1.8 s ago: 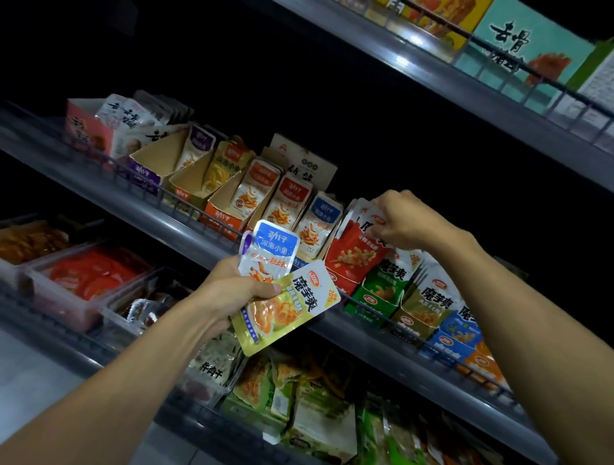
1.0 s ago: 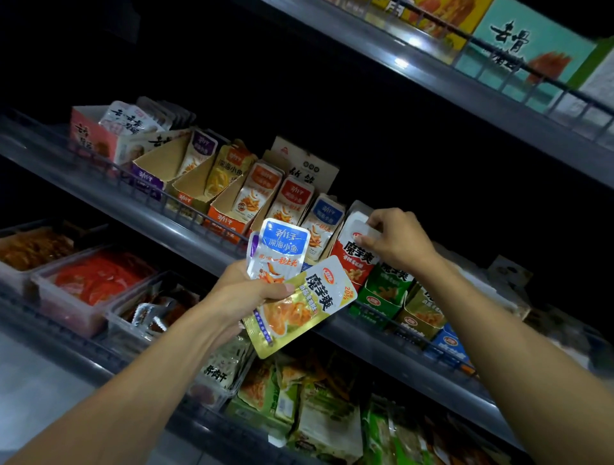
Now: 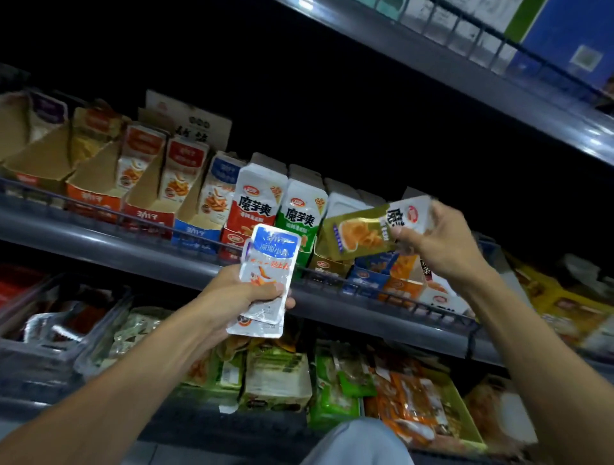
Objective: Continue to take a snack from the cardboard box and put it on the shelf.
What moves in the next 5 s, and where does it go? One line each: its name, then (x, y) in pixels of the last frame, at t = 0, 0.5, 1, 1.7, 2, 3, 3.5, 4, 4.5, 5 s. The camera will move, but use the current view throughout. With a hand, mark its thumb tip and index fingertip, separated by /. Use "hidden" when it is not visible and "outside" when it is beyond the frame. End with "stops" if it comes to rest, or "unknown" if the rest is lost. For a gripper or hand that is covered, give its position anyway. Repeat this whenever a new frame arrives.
yellow konjac snack packet: (376, 228) (363, 233) (337, 236) (338, 240) (338, 240) (338, 240) (338, 240) (338, 240) hidden hidden
blue and white fish snack packet: (269, 270) (266, 277) (268, 279) (227, 211) (212, 167) (215, 191) (218, 192) stops
purple and white fish snack packet: (251, 307) (249, 307) (242, 294) (171, 236) (137, 216) (95, 184) (112, 195) (103, 177) (9, 91) outside
left hand: (283, 291)/(286, 281) (277, 296)/(281, 286) (276, 301)/(275, 287) (214, 241)/(215, 221) (176, 209)/(179, 207) (141, 173)/(142, 173) (154, 189)/(150, 185) (136, 190)/(136, 178) (16, 163)/(12, 170) (1, 152)/outside
right hand: (390, 226)/(397, 216) (377, 220)/(388, 201) (343, 242)/(347, 217) (270, 194)/(274, 194) (254, 145)/(260, 144) (235, 170)/(232, 168) (241, 171)/(235, 168) (149, 144)/(161, 151) (88, 83)/(92, 90) (47, 71)/(52, 76)

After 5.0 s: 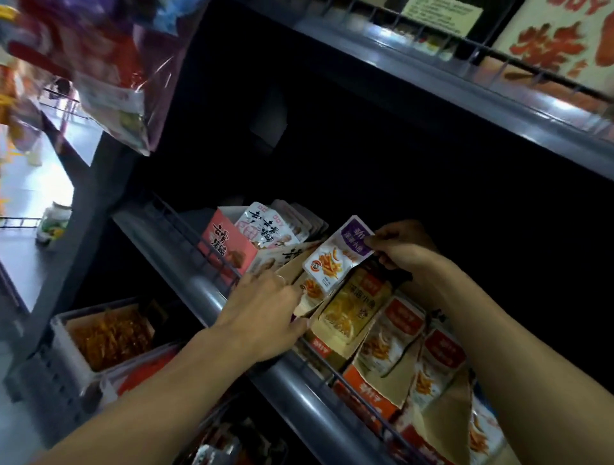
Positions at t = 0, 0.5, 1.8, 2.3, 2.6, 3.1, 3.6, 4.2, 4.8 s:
purple and white fish snack packet: (338, 254) (321, 276) (317, 273) stops
right hand: (362, 239)/(367, 246) (343, 262)/(350, 258) outside unknown

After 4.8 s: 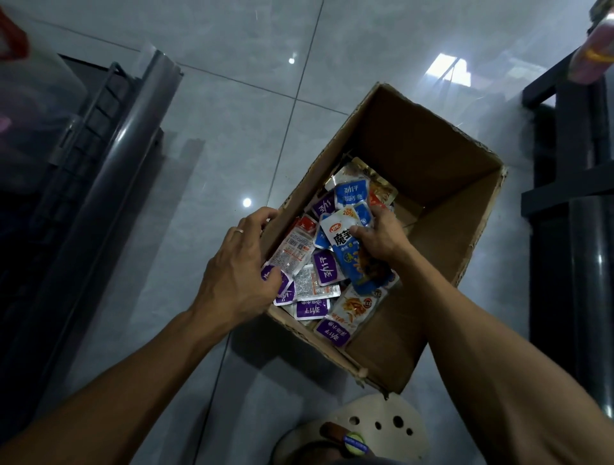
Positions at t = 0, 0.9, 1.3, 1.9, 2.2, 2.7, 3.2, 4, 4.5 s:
blue konjac snack packet: (353, 249) outside hidden hidden hidden hidden hidden hidden hidden
pair of blue and white fish snack packets: (345, 219) (603, 230) hidden hidden hidden hidden hidden hidden hidden
blue and white fish snack packet: (352, 197) outside hidden hidden hidden hidden hidden hidden hidden
bunch of purple and white fish snack packets: (293, 271) (471, 274) outside hidden hidden hidden hidden hidden hidden
left hand: (283, 264)/(270, 212) (590, 224)/(506, 211) unknown
right hand: (353, 223)/(361, 211) outside/(593, 199) unknown

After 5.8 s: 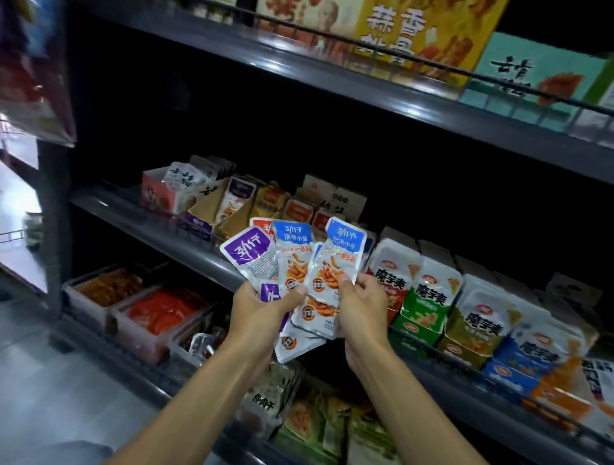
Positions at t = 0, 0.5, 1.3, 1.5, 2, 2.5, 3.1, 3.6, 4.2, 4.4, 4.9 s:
pair of blue and white fish snack packets: (331, 273) (308, 299) (297, 274) (295, 273) (311, 258) (298, 274) (300, 285) (357, 217) (353, 256) (351, 260) (351, 263)
blue and white fish snack packet: (294, 257) (283, 262) (259, 247) (257, 244) (248, 262) (272, 242) (275, 247) (274, 239) (293, 236) (295, 238) (291, 242)
bunch of purple and white fish snack packets: (263, 278) (245, 276) (234, 287) (231, 288) (233, 296) (249, 286) (250, 290) (263, 276) (278, 272) stops
red and white fish snack packet: (263, 228) (262, 229) (228, 225) (228, 224) (230, 233) (246, 222) (250, 229) (256, 212) (275, 210) (277, 211) (275, 215)
left hand: (304, 291)/(291, 272) (276, 305)/(272, 278) (249, 276)/(253, 263) (249, 279)/(255, 266) (238, 276)/(245, 270) (254, 268)/(267, 264) (257, 277)/(266, 271) (262, 253)/(269, 250) (278, 249)/(283, 243) (280, 249)/(286, 245) (277, 252)/(283, 249)
right hand: (339, 274)/(338, 271) (318, 267)/(322, 276) (305, 260)/(303, 262) (304, 265)/(298, 271) (320, 249)/(320, 248) (308, 261)/(311, 258) (320, 276)/(322, 277) (373, 207)/(378, 204) (358, 241)/(359, 234) (354, 245)/(355, 234) (354, 249)/(359, 231)

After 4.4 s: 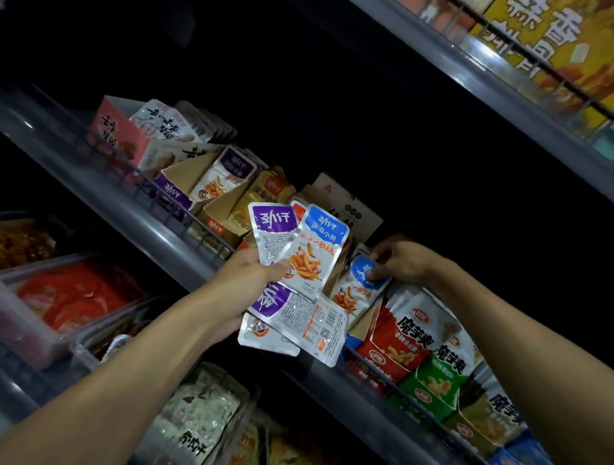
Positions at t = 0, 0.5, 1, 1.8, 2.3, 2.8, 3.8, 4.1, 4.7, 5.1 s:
blue and white fish snack packet: (312, 252) (305, 255) (308, 264) (324, 275) (362, 271) (362, 284) (355, 292) stops
bunch of purple and white fish snack packets: (283, 295) (278, 297) (280, 303) (287, 315) (291, 313) (283, 309) (283, 314) (278, 327) (242, 308) (257, 304)
red and white fish snack packet: (298, 210) (293, 215) (298, 224) (315, 233) (326, 248) (307, 252) (310, 255) (321, 274) (257, 249) (296, 257)
left hand: (289, 262)/(297, 258) (285, 265)/(292, 263) (288, 272)/(296, 268) (300, 286)/(307, 275) (300, 284)/(306, 279) (289, 278)/(294, 275) (291, 283)/(297, 277) (291, 301)/(298, 290) (238, 270)/(249, 277) (262, 328)/(266, 295)
right hand: (364, 273)/(368, 261) (361, 277)/(369, 257) (358, 282)/(368, 254) (352, 259)/(353, 261) (389, 263)/(397, 263) (385, 272)/(395, 268) (379, 262)/(386, 264) (320, 239)/(325, 222) (276, 323)/(283, 298) (268, 280)/(285, 283)

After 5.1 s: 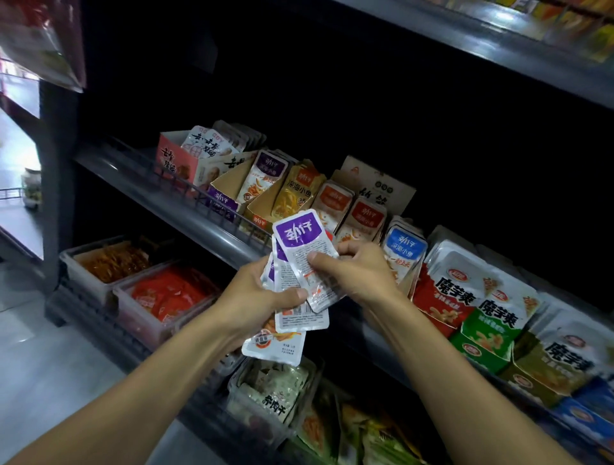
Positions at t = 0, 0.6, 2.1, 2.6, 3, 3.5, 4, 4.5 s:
bunch of purple and white fish snack packets: (299, 278) (299, 272) (273, 244) (266, 196) (265, 154) (252, 167) (252, 177) (257, 179)
red and white fish snack packet: (326, 235) (257, 225) (229, 213) (204, 187) (181, 166) (183, 159) (186, 153) (187, 154)
left hand: (306, 297)/(306, 270) (267, 262)/(271, 246) (251, 253)/(251, 238) (215, 198)/(220, 202) (187, 173)/(193, 177) (188, 166)/(195, 170) (191, 159)/(196, 161) (192, 161)/(196, 162)
right hand: (305, 257)/(321, 258) (312, 260)/(308, 259) (277, 225)/(281, 226) (281, 191)/(283, 188) (275, 146)/(280, 152) (259, 160)/(264, 162) (250, 173)/(262, 162) (256, 181)/(268, 155)

